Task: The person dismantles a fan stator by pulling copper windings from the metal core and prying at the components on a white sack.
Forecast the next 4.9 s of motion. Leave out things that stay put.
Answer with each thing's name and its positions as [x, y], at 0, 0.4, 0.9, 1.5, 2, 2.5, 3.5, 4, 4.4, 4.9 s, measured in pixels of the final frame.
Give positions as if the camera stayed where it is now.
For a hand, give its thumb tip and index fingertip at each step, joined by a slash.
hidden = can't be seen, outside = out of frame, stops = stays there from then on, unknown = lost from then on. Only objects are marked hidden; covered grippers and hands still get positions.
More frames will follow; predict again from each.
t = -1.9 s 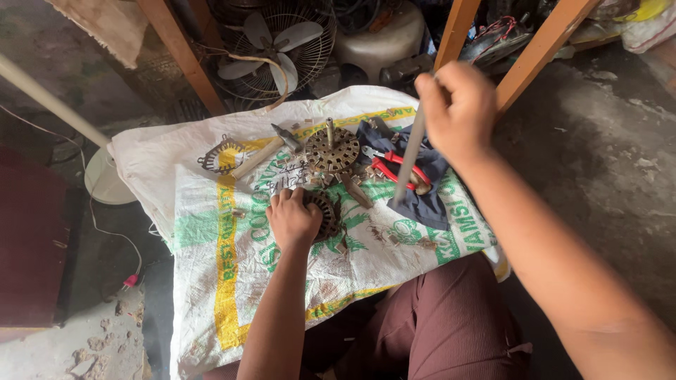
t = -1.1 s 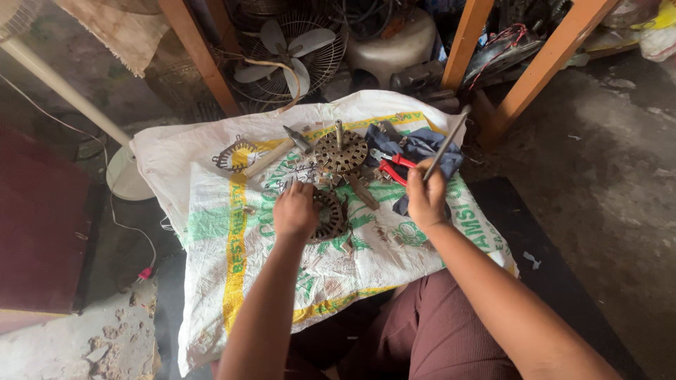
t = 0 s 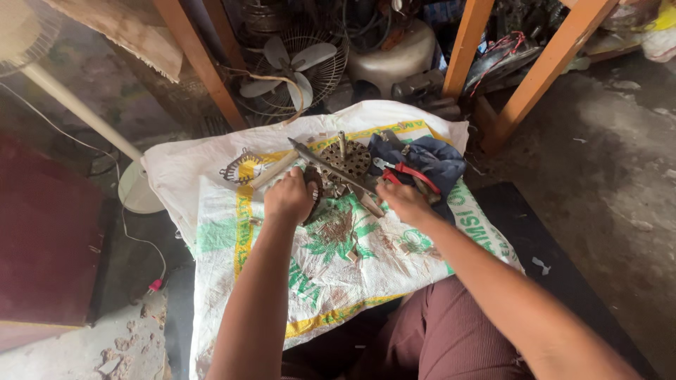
long metal file: [346, 177] [374, 206] [327, 207] [321, 213] [318, 209] [337, 213] [337, 227] [333, 228] [318, 222] [318, 213]
right hand: [379, 188]/[381, 206] [403, 209]/[413, 211] [334, 212]/[324, 199] [325, 217]/[317, 206] [318, 218]/[317, 211] [352, 222]/[342, 204] [351, 238]/[348, 221] [342, 235]/[340, 239] [322, 223]/[314, 229] [318, 218]/[322, 219]

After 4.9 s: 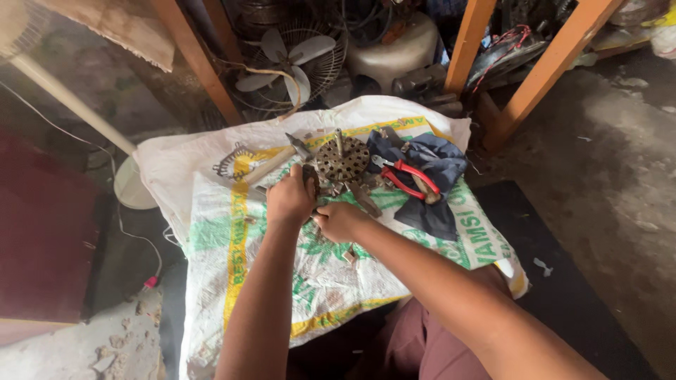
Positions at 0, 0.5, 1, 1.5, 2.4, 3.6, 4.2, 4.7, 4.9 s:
long metal file: [316, 213] [325, 212] [336, 214] [325, 208] [327, 214] [363, 215] [355, 215] [346, 223] [334, 221]
left hand: [310, 180]/[298, 176] [307, 182]/[295, 180] [309, 183]/[298, 179] [307, 181]/[295, 179] [308, 180]/[296, 176] [313, 176]/[299, 176] [299, 173]/[296, 198] [320, 168]/[305, 181] [329, 169]/[309, 185]
right hand: [316, 218]/[320, 219] [336, 221]/[333, 207] [352, 224]/[348, 206] [332, 216]/[332, 205] [330, 222]/[326, 199] [384, 228]/[384, 215] [380, 227]/[387, 218] [375, 242]/[360, 218] [349, 231]/[338, 211]

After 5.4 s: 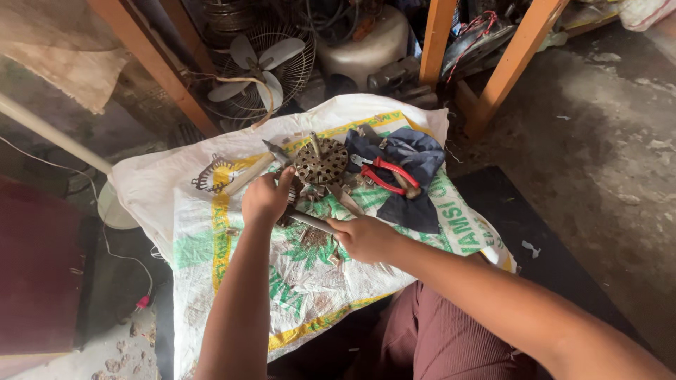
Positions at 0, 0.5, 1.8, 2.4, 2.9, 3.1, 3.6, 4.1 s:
dark slotted metal stator ring: [287, 203] [294, 202] stops
long metal file: [317, 224] [318, 219] [318, 221] [308, 225] [320, 222] [309, 221] [305, 214] [307, 223]
left hand: [295, 169]/[281, 185] [304, 172]/[287, 185] stops
right hand: [340, 236]/[330, 223] [347, 238]/[334, 215] [340, 237]/[331, 216] [323, 233]/[319, 220] [337, 237]/[329, 216] [326, 237]/[319, 218] [319, 218]/[307, 201] [324, 249]/[325, 219]

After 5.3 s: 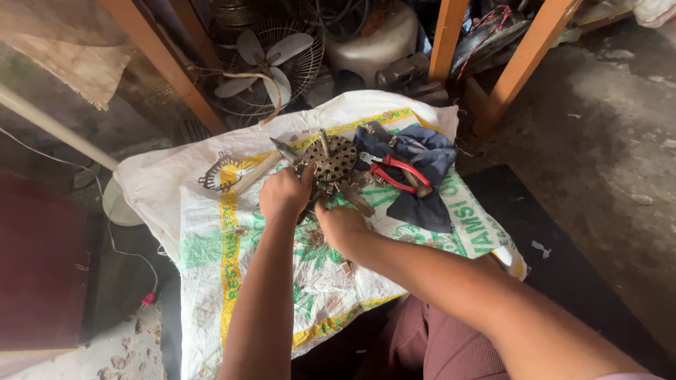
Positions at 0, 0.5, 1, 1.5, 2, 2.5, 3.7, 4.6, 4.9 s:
dark slotted metal stator ring: [306, 199] [303, 201] [303, 204] [300, 192] [297, 190] [299, 188] [306, 216] stops
long metal file: [316, 209] [321, 211] [328, 219] [326, 213] [305, 209] [308, 208] [317, 230] [310, 229] [319, 225]
left hand: [312, 166]/[294, 182] [312, 168]/[295, 185] [312, 170]/[293, 183] [295, 183]/[283, 188] [300, 171]/[288, 167] [302, 165]/[290, 165] [320, 181]/[308, 176] [307, 180]/[295, 179] [319, 186]/[309, 182]
right hand: [337, 228]/[326, 197] [349, 226]/[337, 202] [366, 242]/[347, 210] [349, 241]/[343, 207] [313, 220]/[295, 205] [330, 232]/[315, 207] [347, 252]/[328, 231] [342, 250]/[319, 228] [347, 243]/[325, 221]

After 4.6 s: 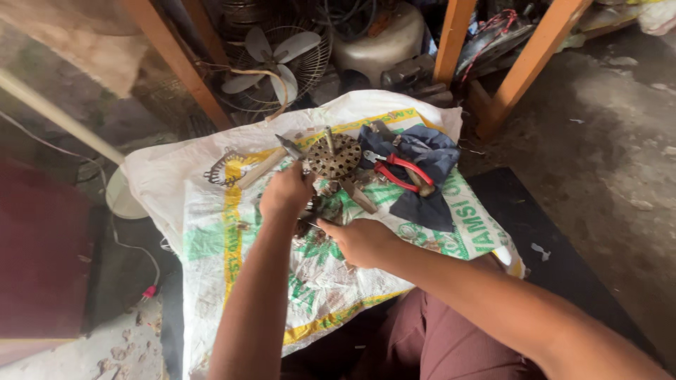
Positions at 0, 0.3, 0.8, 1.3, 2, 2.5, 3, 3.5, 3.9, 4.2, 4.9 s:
long metal file: [315, 223] [324, 219] [326, 218] [313, 208] [354, 212] [417, 182] [408, 186] stops
left hand: [313, 174]/[300, 173] [324, 181]/[314, 177] [313, 174]/[300, 168] [313, 173]/[301, 167] [311, 172]/[299, 169] stops
right hand: [346, 244]/[323, 222] [351, 238]/[330, 216] [363, 242]/[340, 220] [347, 226]/[322, 214] [383, 222]/[360, 209] [359, 199]/[357, 189] [320, 212]/[320, 210] [322, 224]/[302, 216] [321, 230]/[306, 222] [310, 219]/[300, 216] [297, 227]/[289, 225]

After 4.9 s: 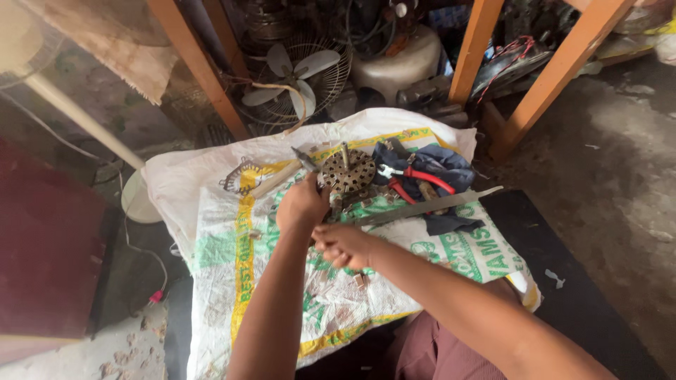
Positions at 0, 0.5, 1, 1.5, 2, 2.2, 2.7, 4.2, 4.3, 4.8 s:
dark slotted metal stator ring: [322, 220] [322, 219] [322, 221] [314, 221] [301, 213] [304, 219] [298, 229] [315, 229] [312, 232] [328, 230]
long metal file: [425, 207] [425, 207] [425, 207] [433, 206] stops
left hand: [330, 190]/[316, 186] [325, 190]/[311, 188] [325, 189]/[311, 187] [326, 185]/[308, 195] [287, 178]/[290, 195] [274, 191]/[285, 200] [262, 209]/[287, 217] [286, 205]/[287, 215] [292, 217]/[283, 225] [333, 263]/[305, 202]
right hand: [314, 242]/[306, 239] [326, 246]/[312, 228] [323, 251]/[317, 240] [360, 217]/[360, 212] [362, 212]/[360, 206] [361, 211]/[358, 204] [361, 210]/[359, 204] [361, 206]/[358, 196] stops

